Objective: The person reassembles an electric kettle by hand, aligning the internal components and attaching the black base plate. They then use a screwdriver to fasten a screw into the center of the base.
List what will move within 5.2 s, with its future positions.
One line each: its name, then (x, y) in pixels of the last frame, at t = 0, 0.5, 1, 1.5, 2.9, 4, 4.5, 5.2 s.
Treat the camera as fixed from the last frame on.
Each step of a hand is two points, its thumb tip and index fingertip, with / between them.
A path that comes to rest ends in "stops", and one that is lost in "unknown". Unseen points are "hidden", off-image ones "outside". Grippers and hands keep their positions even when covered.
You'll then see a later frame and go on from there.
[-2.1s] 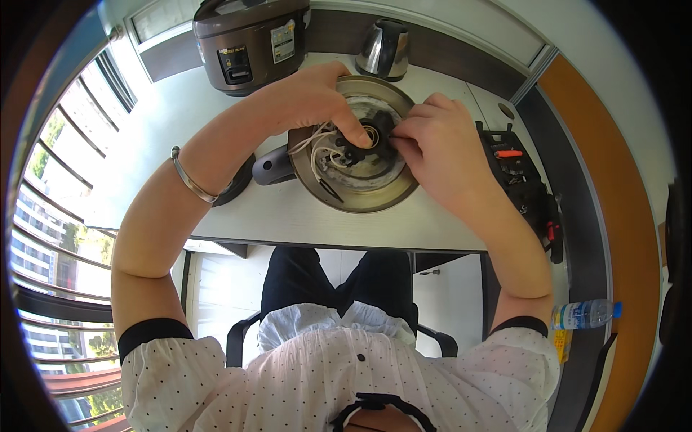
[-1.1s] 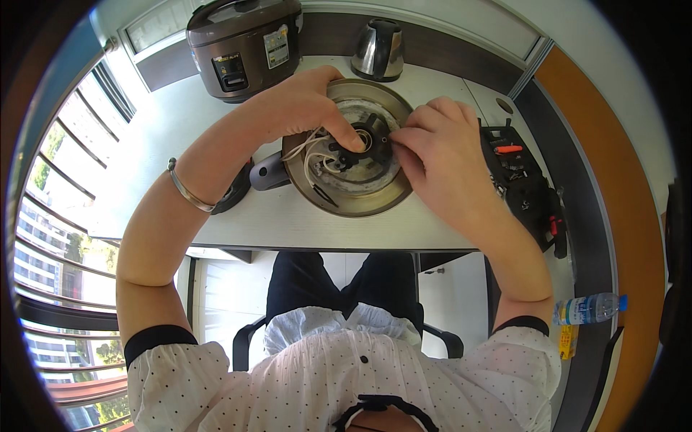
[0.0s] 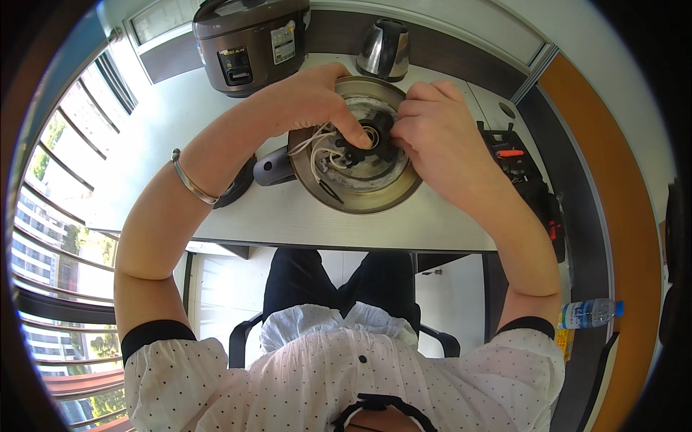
steel electric kettle with black handle and exposed wiring: (354, 145) (354, 145) (355, 145) (354, 146) (359, 140) (350, 137) (348, 141) (354, 122)
left hand: (362, 146)/(353, 92) (361, 146)/(356, 93) (362, 145)/(354, 93) (362, 146)/(355, 93) (344, 154)/(339, 88) (337, 165)/(316, 96) (335, 142)/(328, 90) (350, 105)/(339, 84)
right hand: (410, 142)/(402, 139) (410, 149)/(404, 142) (405, 143)/(407, 139) (408, 144)/(403, 136) (377, 185)/(404, 112) (353, 172)/(394, 118) (366, 171)/(402, 120) (374, 184)/(398, 100)

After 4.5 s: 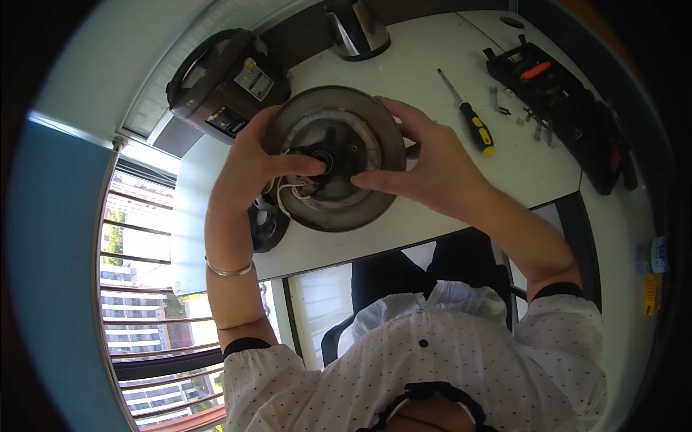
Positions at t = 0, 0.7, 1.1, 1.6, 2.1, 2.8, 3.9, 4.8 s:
steel electric kettle with black handle and exposed wiring: (334, 158) (334, 133) (334, 147) (344, 144) stops
left hand: (319, 168)/(297, 114) (313, 125)/(306, 101) (313, 139)/(305, 112) (332, 127)/(317, 108) (324, 130)/(291, 103) (340, 135)/(319, 118) (335, 133)/(322, 108) (331, 130)/(322, 108)
right hand: (359, 183)/(381, 103) (384, 184)/(372, 81) (380, 209)/(372, 98) (401, 201)/(380, 101) (403, 124)/(396, 113) (384, 127)/(381, 120) (387, 120)/(384, 117) (387, 122)/(381, 118)

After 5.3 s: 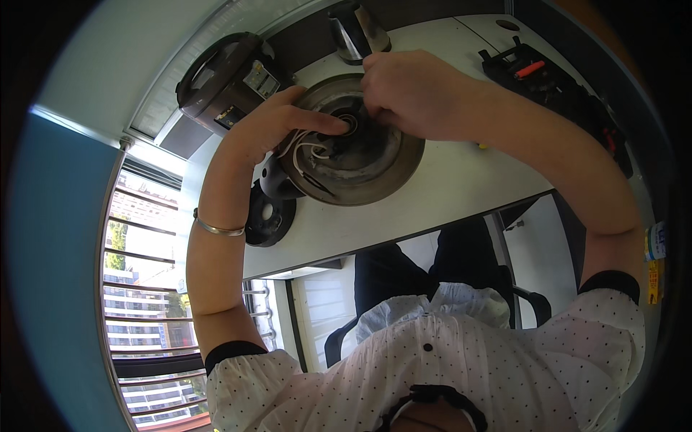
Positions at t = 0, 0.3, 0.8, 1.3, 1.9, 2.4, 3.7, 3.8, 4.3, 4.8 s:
right hand: (385, 108)/(381, 109) (386, 116)/(386, 114) (388, 109)/(377, 113) (387, 115)/(381, 110) (388, 108)/(383, 108) (392, 118)/(387, 115) (389, 112)/(385, 110) (388, 110)/(384, 107) (389, 123)/(388, 116) (389, 112)/(380, 111)

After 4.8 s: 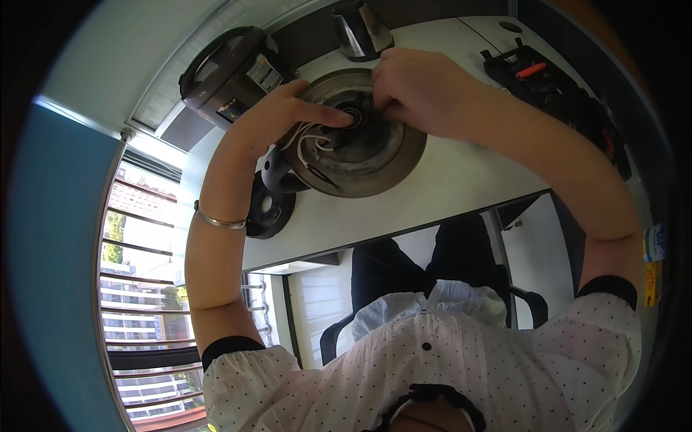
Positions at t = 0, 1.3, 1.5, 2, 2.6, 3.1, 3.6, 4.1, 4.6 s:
steel electric kettle with black handle and exposed wiring: (354, 133) (354, 133) (355, 133) (353, 133) (348, 148) (356, 160) (360, 164) (365, 162) (369, 164)
left hand: (345, 117)/(332, 100) (346, 119)/(330, 103) (345, 120)/(333, 101) (344, 118)/(330, 103) (339, 146)/(320, 115) (350, 179)/(322, 116) (356, 196)/(311, 124) (364, 195)/(305, 127) (368, 213)/(309, 147)
right hand: (390, 106)/(381, 105) (389, 108)/(384, 107) (389, 111)/(387, 107) (388, 117)/(387, 113) (398, 110)/(384, 113) (401, 133)/(389, 111) (403, 133)/(389, 110) (412, 122)/(393, 107) (419, 120)/(401, 107)

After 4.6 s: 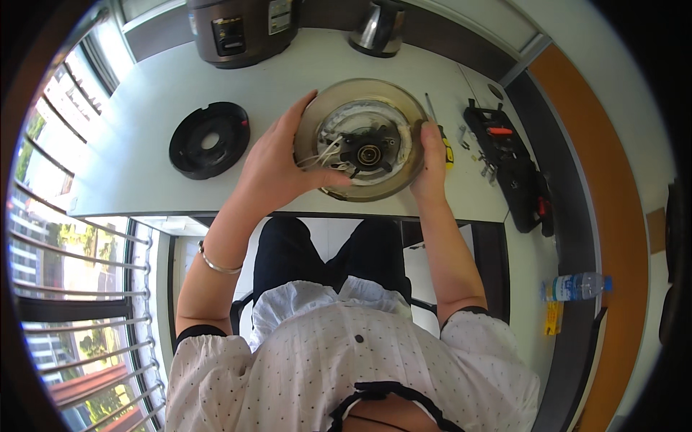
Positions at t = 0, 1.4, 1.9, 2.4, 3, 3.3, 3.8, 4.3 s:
steel electric kettle with black handle and exposed wiring: (361, 139) (343, 119) (339, 124) (338, 126) (341, 126) (344, 126) stops
left hand: (347, 184)/(315, 95) (305, 144)/(289, 105) (301, 153)/(282, 113) (300, 159)/(280, 118) (308, 168)/(289, 118) (309, 169)/(291, 120) (306, 172)/(287, 119) (298, 177)/(288, 118)
right hand: (424, 124)/(405, 106) (408, 102)/(395, 93) (376, 133)/(394, 99) (366, 143)/(396, 101) (374, 144)/(400, 107) stops

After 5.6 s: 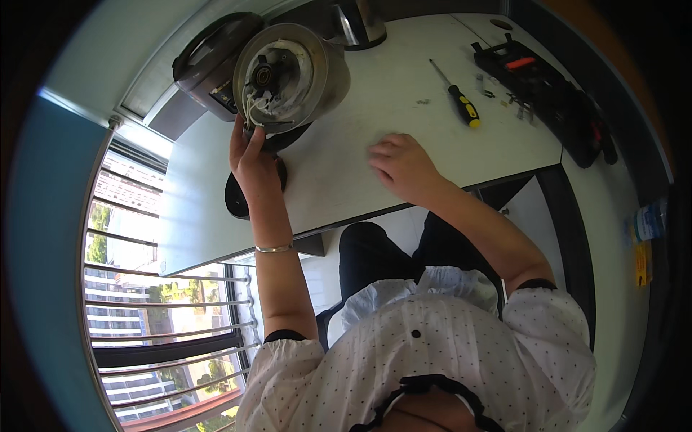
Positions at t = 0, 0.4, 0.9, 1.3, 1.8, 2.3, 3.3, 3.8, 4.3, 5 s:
steel electric kettle with black handle and exposed wiring: (289, 79) (302, 86) (325, 88) (333, 92) (348, 103) (352, 102) (356, 100) (356, 100) (356, 101) (347, 109)
left hand: (260, 127)/(245, 110) (273, 135)/(253, 113) (295, 131)/(272, 107) (308, 135)/(282, 105) (323, 143)/(300, 108) (329, 171)/(315, 161) (335, 147)/(339, 146) (334, 144)/(332, 148) (330, 139)/(309, 138) (330, 143)/(330, 149)
right hand: (380, 169)/(376, 164) (409, 143)/(402, 137) (418, 107)/(417, 97) (372, 69)/(371, 50) (384, 79)/(379, 65) (386, 75)/(383, 66) (388, 71)/(387, 66) (389, 71)/(387, 65) (388, 70)/(388, 67) (379, 90)/(379, 71)

